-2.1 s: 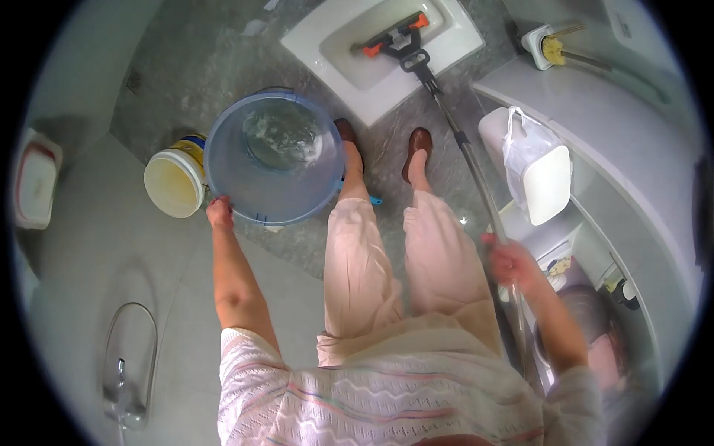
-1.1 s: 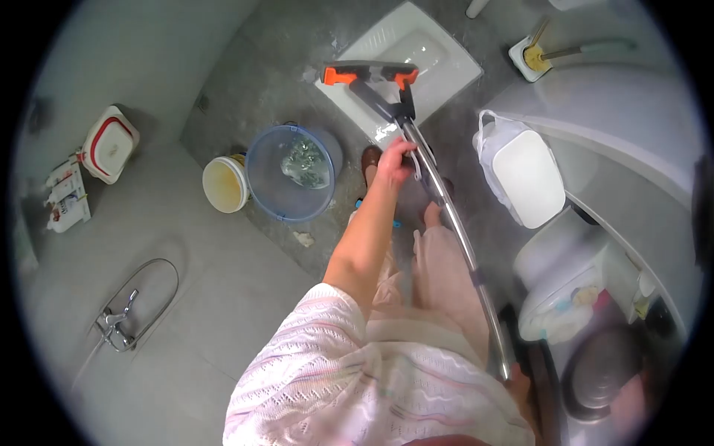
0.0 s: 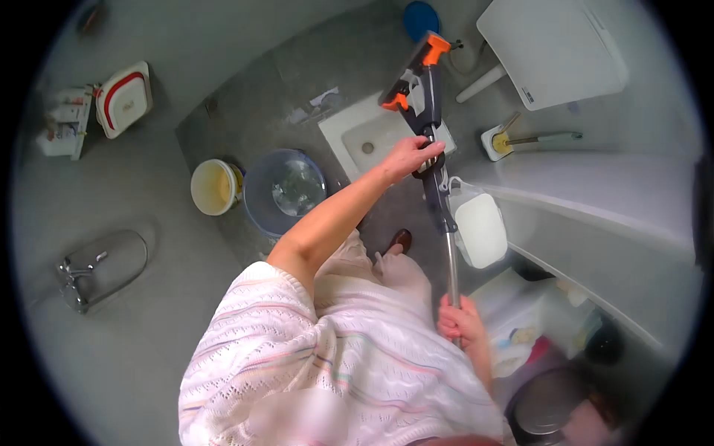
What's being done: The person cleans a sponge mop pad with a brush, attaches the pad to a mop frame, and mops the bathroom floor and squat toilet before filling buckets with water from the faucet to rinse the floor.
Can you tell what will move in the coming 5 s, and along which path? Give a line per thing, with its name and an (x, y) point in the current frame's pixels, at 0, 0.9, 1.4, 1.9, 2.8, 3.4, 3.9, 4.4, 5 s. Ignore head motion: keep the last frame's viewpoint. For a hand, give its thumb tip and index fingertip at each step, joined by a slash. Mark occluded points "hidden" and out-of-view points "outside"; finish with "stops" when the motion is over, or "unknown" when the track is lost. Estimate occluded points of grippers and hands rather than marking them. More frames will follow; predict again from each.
sponge mop with orange clips: (435, 178) (450, 169) (443, 153) (435, 146) (447, 169) (434, 198) (439, 197) stops
left hand: (441, 144)/(433, 156) (491, 227)/(481, 213) (471, 197)/(463, 184) (473, 185)/(460, 182) (457, 136)/(448, 142) (370, 65)/(370, 69) (366, 58)/(366, 60) (358, 93)/(356, 86) (398, 104)/(391, 94)
right hand: (442, 308)/(447, 308) (452, 269)/(450, 278) (451, 264)/(455, 268) (447, 276)/(451, 276) (458, 299)/(463, 297) (462, 356)/(470, 351) (460, 330)/(470, 336) (469, 350)/(476, 348) (474, 361)/(476, 356)

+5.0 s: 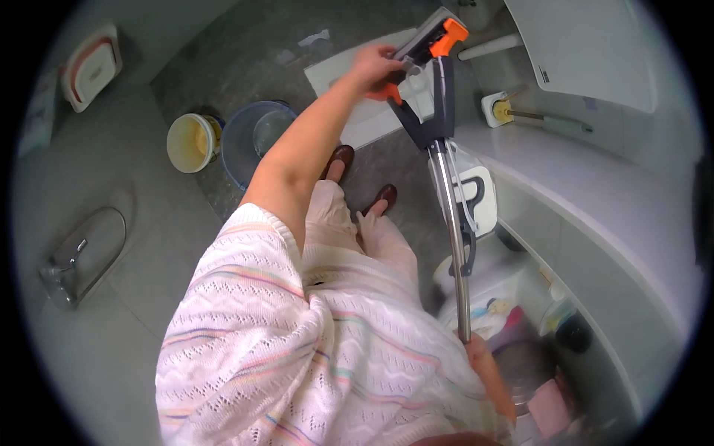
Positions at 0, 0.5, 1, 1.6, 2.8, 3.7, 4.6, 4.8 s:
sponge mop with orange clips: (448, 201) (425, 194) (423, 192) (419, 191) (423, 177) (404, 170) stops
translucent blue bucket: (257, 139) (257, 139) (257, 139) (257, 139) (257, 139) (257, 139) (278, 166) (276, 162)
blue scrub brush: hidden hidden hidden (316, 196) (316, 196) (319, 200) (297, 135) (301, 161)
left hand: (400, 66)/(393, 52) (286, 154)/(285, 150) (280, 170)/(280, 165) (270, 195)/(269, 192) (282, 278)/(281, 274) (270, 241)/(271, 238) (239, 177)/(231, 178) (237, 178)/(228, 178)
right hand: (454, 352)/(457, 346) (432, 271)/(439, 273) (437, 239)/(443, 240) (446, 226)/(452, 223) (452, 211)/(449, 193) (327, 207)/(332, 201) (285, 136)/(289, 137) (291, 159)/(293, 158)

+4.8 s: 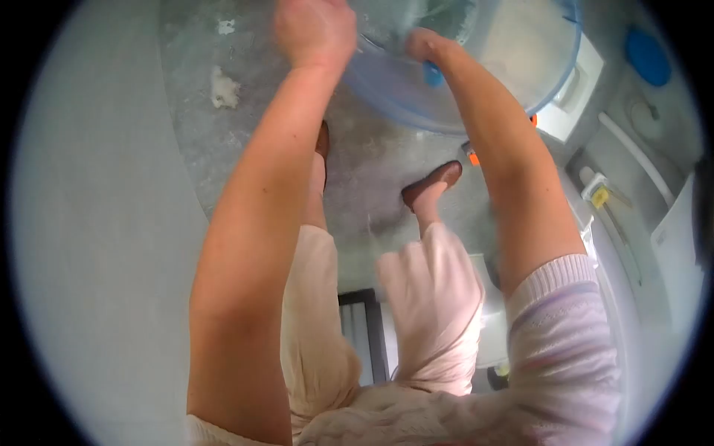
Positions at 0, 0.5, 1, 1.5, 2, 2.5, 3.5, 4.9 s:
translucent blue bucket: (469, 54) (440, 62) (437, 30) (426, 1) stops
blue scrub brush: (426, 67) (520, 77) (666, 252) (654, 264) (656, 324) hidden hidden hidden
left hand: outside outside outside (247, 296)/(235, 283) (335, 371)/(320, 354) (293, 408)/(278, 378) unknown
right hand: (409, 47)/(412, 48) (469, 15)/(478, 24) (692, 171)/(674, 178) (652, 259)/(637, 254) (646, 325)/(657, 288) unknown

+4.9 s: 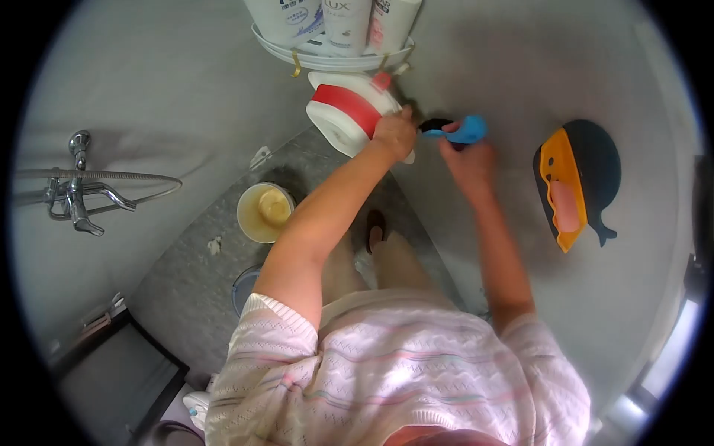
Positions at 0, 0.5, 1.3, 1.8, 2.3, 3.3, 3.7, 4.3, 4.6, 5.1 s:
white and yellow pail: (266, 212) (266, 212) (266, 212) (266, 212) (266, 212) (264, 211) (270, 234) (320, 317) (325, 361) (346, 395)
blue scrub brush: (455, 130) (411, 87) (404, 82) (400, 86) (381, 92) stops
left hand: (405, 137)/(409, 127) (392, 140)/(397, 131) (374, 196)/(381, 176) (304, 296)/(300, 285) (287, 320)/(284, 313) (393, 331)/(396, 328) (377, 325)/(381, 322) (339, 334)/(343, 326) (348, 376)/(347, 369) (326, 394)/(335, 394)
right hand: (444, 139)/(451, 132) (399, 96)/(405, 90) (398, 84)/(396, 87) (398, 80)/(402, 92) (439, 109)/(445, 106) (285, 206)/(288, 204) (270, 226)/(277, 216) (304, 312)/(312, 300) (317, 354)/(325, 345) (291, 342)/(293, 335)

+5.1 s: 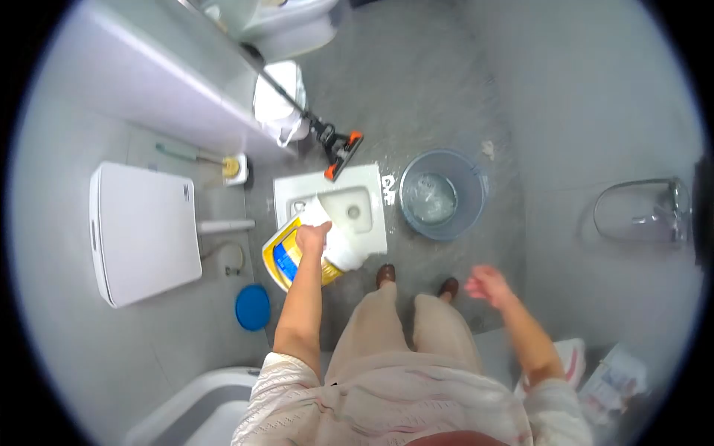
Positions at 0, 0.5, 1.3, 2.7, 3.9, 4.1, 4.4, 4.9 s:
white and yellow pail: (310, 248) (264, 229) (532, 228) (596, 234) (581, 228) (582, 224) (582, 223) (579, 231)
left hand: (330, 227)/(318, 233) (303, 226)/(293, 223) (518, 213)/(507, 214) (590, 220)/(583, 218) (575, 219)/(569, 214) (574, 214)/(568, 208) (574, 212)/(568, 205) (569, 219)/(564, 215)
right hand: (475, 271)/(473, 271) (530, 335)/(527, 333) (662, 258)/(659, 251) (666, 245)/(659, 250) (612, 215)/(610, 213) (613, 213)/(611, 210) (613, 216)/(612, 212) (627, 224)/(624, 215)

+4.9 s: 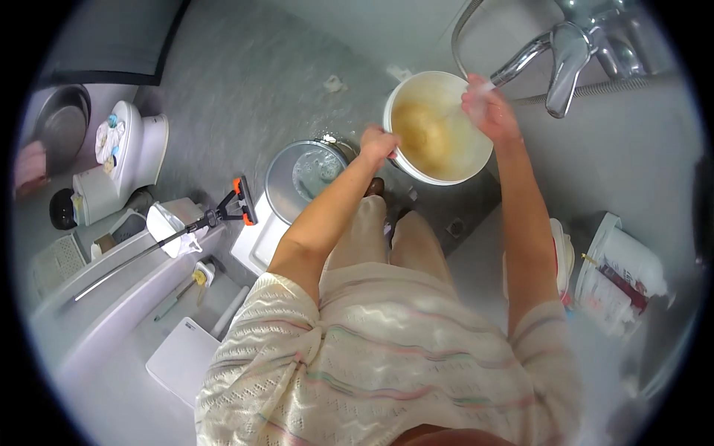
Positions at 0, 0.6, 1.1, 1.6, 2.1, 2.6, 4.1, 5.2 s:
white and yellow pail: (438, 128) (423, 134) (414, 135) (411, 142) (404, 139) stops
left hand: (398, 141)/(395, 137) (396, 150)/(387, 146) (393, 152)/(386, 148) (389, 158)/(385, 156) (439, 103)/(443, 108) (380, 144)/(375, 133) (237, 320)/(241, 320) (165, 168)/(169, 169)
right hand: (483, 90)/(472, 78) (458, 114)/(455, 104) (440, 151)/(439, 145) (437, 148)/(433, 146) (449, 114)/(441, 112) (452, 146)/(451, 134) (339, 138)/(344, 135) (263, 59)/(266, 62)

